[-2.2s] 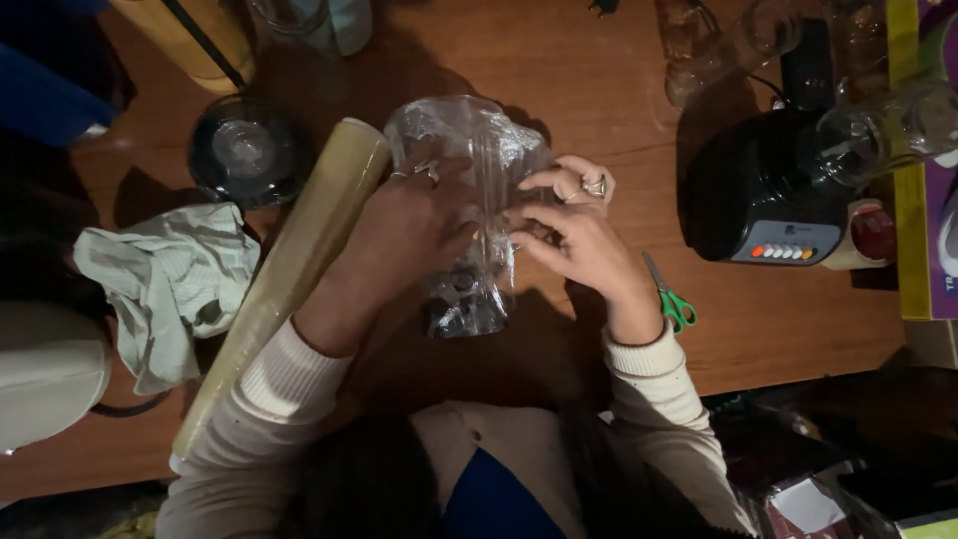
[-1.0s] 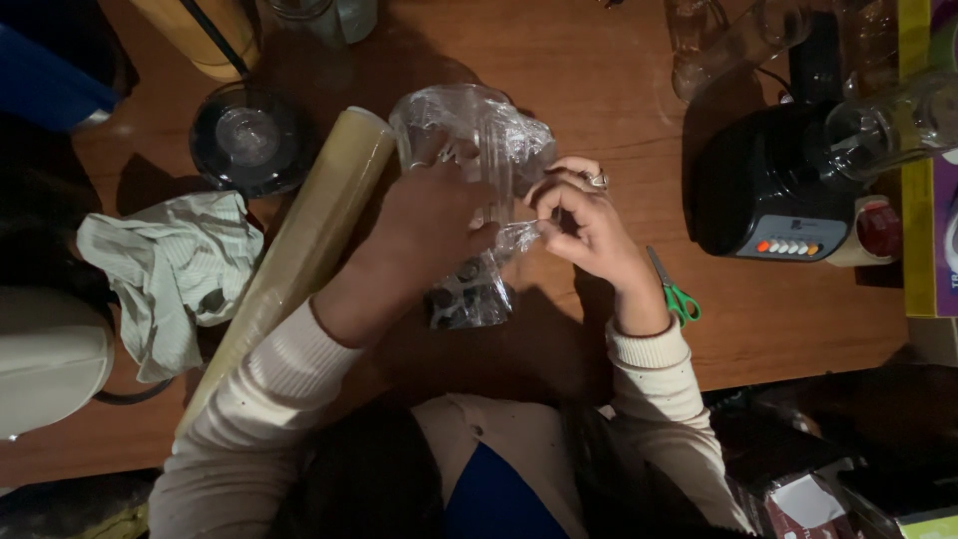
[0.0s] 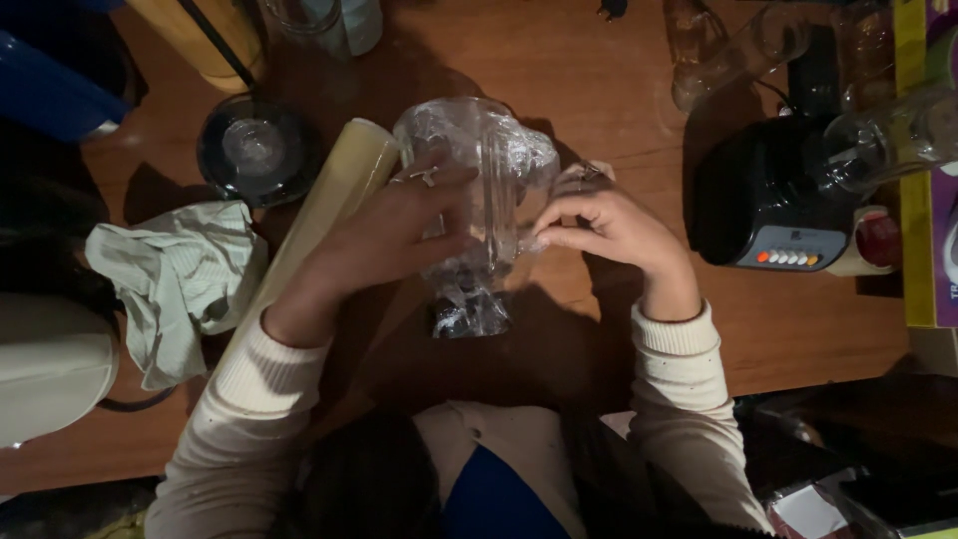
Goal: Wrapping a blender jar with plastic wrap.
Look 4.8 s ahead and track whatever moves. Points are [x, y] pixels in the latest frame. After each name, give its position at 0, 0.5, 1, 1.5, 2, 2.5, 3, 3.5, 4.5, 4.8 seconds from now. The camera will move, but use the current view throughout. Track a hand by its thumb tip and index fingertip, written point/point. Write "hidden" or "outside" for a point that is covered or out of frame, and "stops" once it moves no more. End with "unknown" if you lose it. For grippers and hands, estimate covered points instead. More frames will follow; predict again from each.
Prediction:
sheet of clear plastic wrap: [494, 207] [490, 209] [483, 211] [478, 210] [484, 209] [483, 202] [480, 200] [464, 204] [475, 198] [477, 198]
left hand: [466, 249]/[447, 233] [456, 256]/[434, 243] [438, 263]/[416, 256] [429, 258]/[410, 257] [433, 254]/[417, 258] [437, 255]/[426, 255] [439, 251]/[424, 250] [421, 244]/[416, 251] [464, 304]/[459, 295] [466, 306]/[463, 294]
right hand: [545, 248]/[540, 238] [543, 234]/[535, 229] [512, 218]/[515, 217] [507, 208]/[513, 204] [521, 199]/[538, 190] [482, 317]/[482, 238] [460, 234]/[458, 167] [474, 161]/[469, 108] [454, 221]/[441, 168] [451, 224]/[438, 169]

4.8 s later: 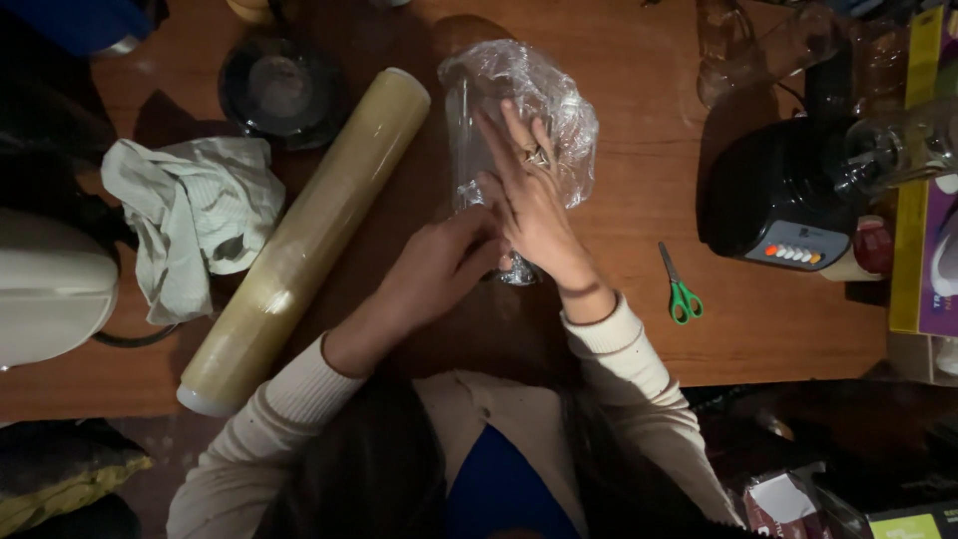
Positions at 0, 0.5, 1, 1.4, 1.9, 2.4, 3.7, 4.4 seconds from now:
left hand: [500, 256]/[496, 245] [493, 276]/[511, 232] [499, 234]/[504, 209] [499, 221]/[500, 190] [474, 227]/[469, 219] [475, 217]/[477, 194] [470, 200]/[462, 182] [470, 194]/[455, 140]
right hand: [485, 178]/[483, 117] [485, 189]/[481, 117] [530, 197]/[509, 190] [492, 235]/[506, 231] [501, 221]/[515, 237] [503, 217]/[515, 232] [511, 205]/[521, 205] [481, 192]/[505, 132]

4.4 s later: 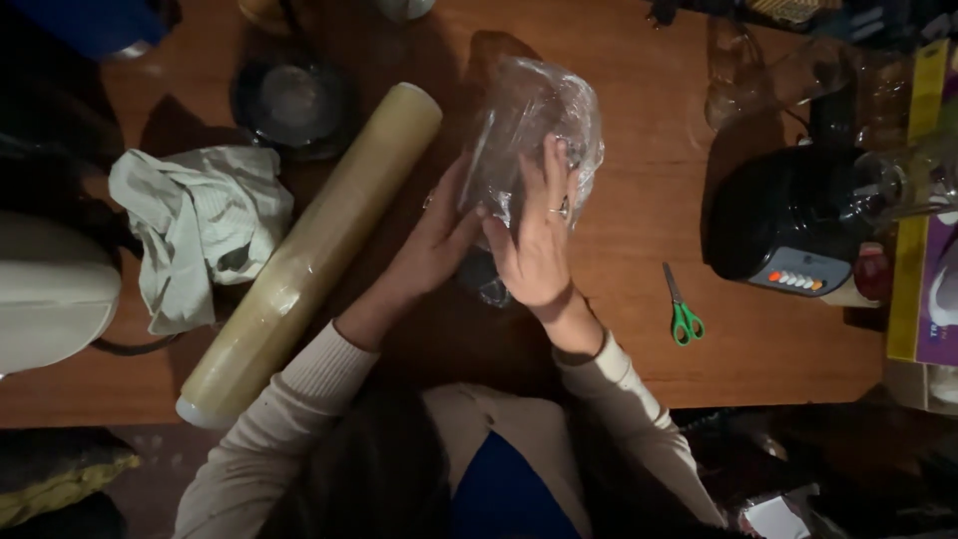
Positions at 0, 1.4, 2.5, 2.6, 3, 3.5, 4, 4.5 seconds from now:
clear blender jar with black base: [516, 180] [501, 209] [505, 193] [504, 194] [501, 198] [502, 205] [501, 207] [510, 207]
sheet of clear plastic wrap: [527, 172] [516, 204] [521, 188] [520, 189] [513, 192] [514, 197] [514, 203] [522, 203]
left hand: [483, 208]/[470, 152] [459, 255]/[439, 200] [505, 241]/[513, 166] [507, 242]/[514, 167] [510, 242]/[511, 171] [516, 251]/[493, 157] [532, 260]/[495, 148] [555, 241]/[539, 181]
right hand: [493, 206]/[522, 148] [513, 197]/[503, 141] [569, 129]/[575, 127] [568, 134]/[574, 133] [531, 173]/[529, 164] [506, 197]/[510, 185] [591, 161]/[591, 150] [603, 159]/[602, 136]

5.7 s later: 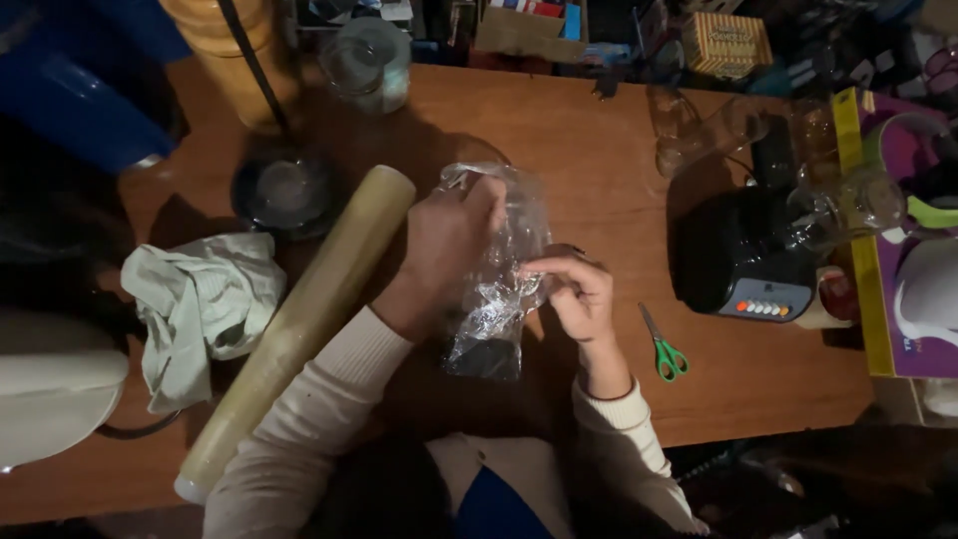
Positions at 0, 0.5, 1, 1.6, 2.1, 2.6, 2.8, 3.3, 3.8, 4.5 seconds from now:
left hand: [498, 197]/[488, 201] [503, 201]/[493, 201] [512, 218]/[512, 196] [508, 208]/[512, 198] [489, 203]/[483, 180] [464, 212]/[450, 196] [466, 216]/[455, 201] [496, 224]/[463, 175] [471, 195]/[473, 185] [466, 197]/[459, 178]
right hand: [546, 293]/[526, 266] [525, 213]/[555, 176] [542, 203]/[546, 201] [562, 199]/[560, 196] [564, 196]/[562, 191] [567, 204]/[567, 180] [496, 215]/[510, 181] [501, 211]/[498, 202] [494, 227]/[514, 201] [524, 222]/[532, 215]

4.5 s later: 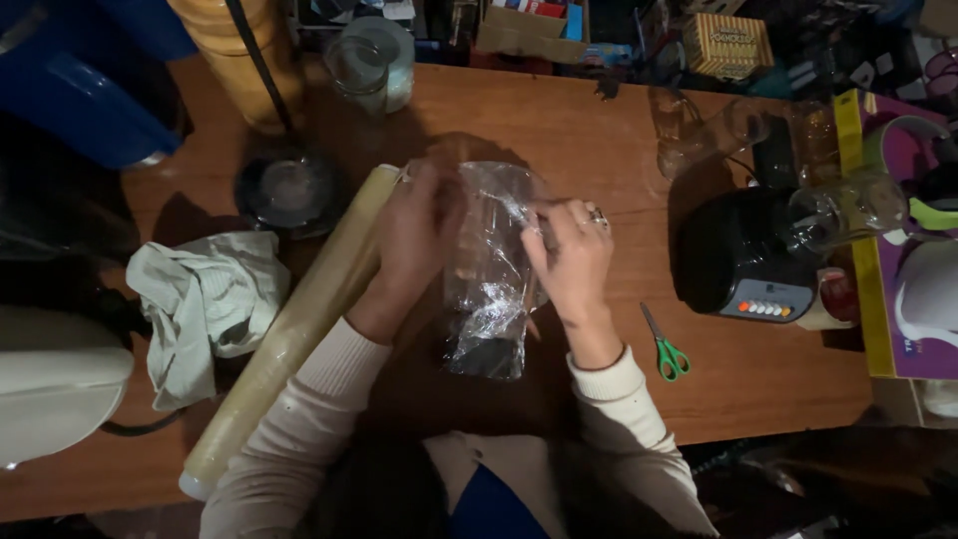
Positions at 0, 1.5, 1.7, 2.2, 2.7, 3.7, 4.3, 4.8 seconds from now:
left hand: [467, 197]/[461, 178] [480, 231]/[472, 224] [463, 220]/[464, 221] [464, 216]/[466, 220] [455, 214]/[464, 221] [450, 216]/[458, 223] [456, 225]/[459, 216] [429, 196]/[433, 209]
right hand: [526, 221]/[533, 213] [570, 215]/[564, 200] [570, 236]/[563, 215] [561, 277]/[555, 245] [545, 307]/[532, 281] [568, 295]/[559, 248] [492, 307]/[506, 233] [493, 329]/[516, 246]

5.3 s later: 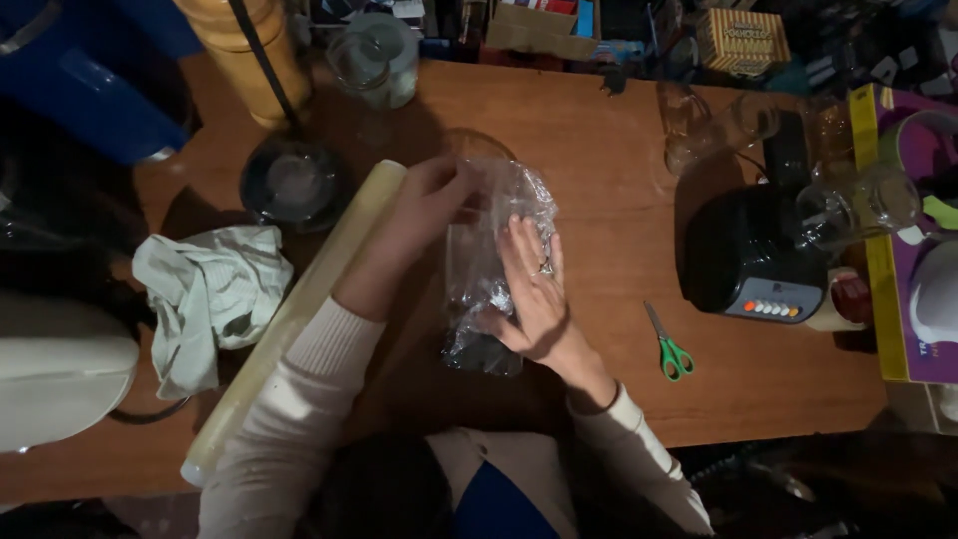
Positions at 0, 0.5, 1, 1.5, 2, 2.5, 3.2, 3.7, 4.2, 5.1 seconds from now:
left hand: [475, 166]/[479, 181] [532, 167]/[518, 197] [505, 202]/[505, 177] [535, 217]/[534, 170] [465, 166]/[463, 150] [467, 177]/[468, 162] [491, 171]/[497, 162] [496, 175]/[504, 169] [484, 170]/[484, 162] [482, 160]/[486, 156]
right hand: [475, 320]/[502, 232] [485, 346]/[513, 252] [489, 343]/[516, 249] [492, 344]/[523, 252] [561, 220]/[563, 189] [528, 176]/[534, 171] [537, 167]/[537, 164] [508, 181]/[525, 164] [517, 165]/[525, 172] [519, 167]/[526, 171]

